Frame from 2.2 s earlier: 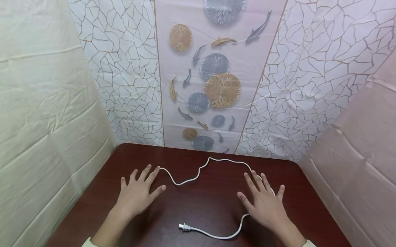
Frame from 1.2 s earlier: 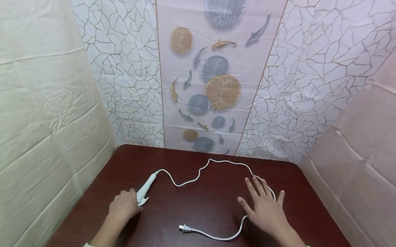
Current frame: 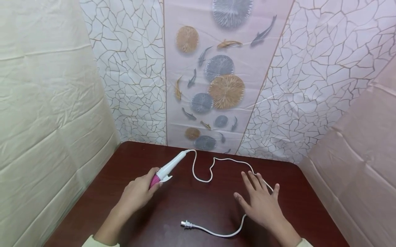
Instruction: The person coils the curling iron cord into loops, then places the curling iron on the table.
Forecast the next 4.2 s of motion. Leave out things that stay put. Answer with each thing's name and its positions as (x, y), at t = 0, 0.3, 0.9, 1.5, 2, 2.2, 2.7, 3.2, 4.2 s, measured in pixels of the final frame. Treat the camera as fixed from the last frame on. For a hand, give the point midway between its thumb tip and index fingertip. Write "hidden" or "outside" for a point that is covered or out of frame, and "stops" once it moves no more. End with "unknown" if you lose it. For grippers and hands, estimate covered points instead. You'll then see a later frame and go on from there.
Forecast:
white and pink curling iron with cord: (163, 174) (171, 173) (187, 180) (194, 183) (197, 182) (199, 183) (201, 179) (195, 175) (194, 184)
left hand: (166, 176) (172, 178) (184, 185) (191, 186) (193, 187) (194, 187) (195, 180) (190, 177) (189, 184)
right hand: (241, 181) (240, 180) (236, 172) (237, 171) (239, 172) (238, 174) (233, 181) (225, 186) (233, 179)

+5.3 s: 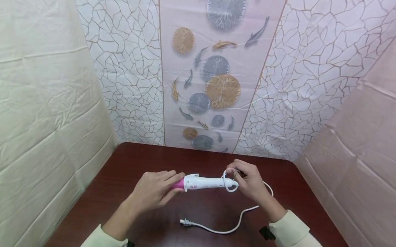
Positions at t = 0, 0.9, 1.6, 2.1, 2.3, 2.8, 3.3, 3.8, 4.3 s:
white and pink curling iron with cord: (194, 183) (191, 176) (189, 174) (186, 169) (186, 170) (190, 177) (192, 180) (194, 184) (191, 175)
left hand: (188, 182) (186, 176) (184, 174) (182, 171) (182, 173) (185, 178) (188, 181) (189, 185) (188, 177)
right hand: (230, 171) (223, 181) (225, 188) (224, 194) (226, 195) (234, 174) (229, 163) (225, 163) (223, 174)

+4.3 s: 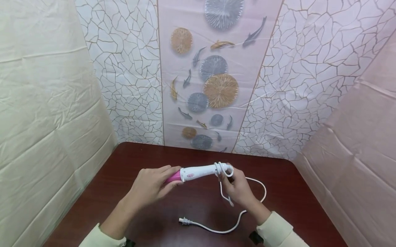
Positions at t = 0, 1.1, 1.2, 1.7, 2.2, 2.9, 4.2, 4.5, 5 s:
white and pink curling iron with cord: (189, 174) (182, 165) (183, 168) (182, 168) (187, 170) (195, 181) (192, 176) (193, 175) (193, 170)
left hand: (186, 175) (179, 169) (180, 170) (178, 171) (183, 172) (190, 181) (188, 176) (188, 176) (188, 170)
right hand: (222, 173) (219, 202) (222, 196) (234, 179) (234, 174) (236, 155) (227, 163) (225, 176) (220, 187)

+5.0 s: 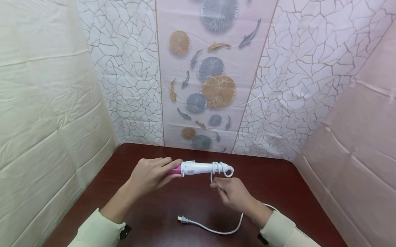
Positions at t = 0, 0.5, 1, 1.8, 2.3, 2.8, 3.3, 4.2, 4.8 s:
white and pink curling iron with cord: (190, 168) (190, 165) (188, 164) (189, 172) (191, 177) (192, 179) (192, 178) (193, 174) (192, 169)
left hand: (185, 168) (185, 164) (184, 165) (186, 172) (188, 176) (188, 177) (188, 177) (188, 173) (187, 169)
right hand: (217, 185) (217, 191) (211, 194) (214, 173) (219, 164) (219, 159) (215, 164) (220, 178) (217, 185)

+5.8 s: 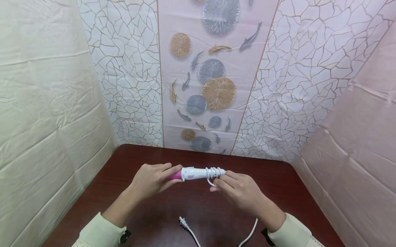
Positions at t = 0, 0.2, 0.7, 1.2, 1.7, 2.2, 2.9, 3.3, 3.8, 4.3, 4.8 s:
white and pink curling iron with cord: (190, 174) (191, 175) (192, 177) (195, 179) (197, 183) (199, 184) (196, 176) stops
left hand: (185, 173) (187, 175) (188, 176) (191, 179) (193, 182) (194, 180) (191, 174) (190, 171) (190, 171) (190, 172) (192, 174)
right hand: (216, 185) (216, 181) (222, 177) (219, 170) (221, 166) (220, 170) (216, 182) (212, 192) (212, 201) (216, 192) (220, 180)

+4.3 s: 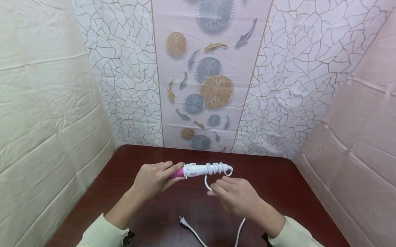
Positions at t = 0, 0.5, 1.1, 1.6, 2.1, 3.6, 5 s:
white and pink curling iron with cord: (192, 170) (194, 172) (197, 180) (196, 180) (192, 175) (194, 176) (197, 188)
left hand: (188, 171) (190, 173) (193, 179) (191, 179) (187, 175) (189, 177) (193, 188)
right hand: (214, 190) (217, 178) (215, 168) (214, 166) (210, 175) (215, 178) (214, 170)

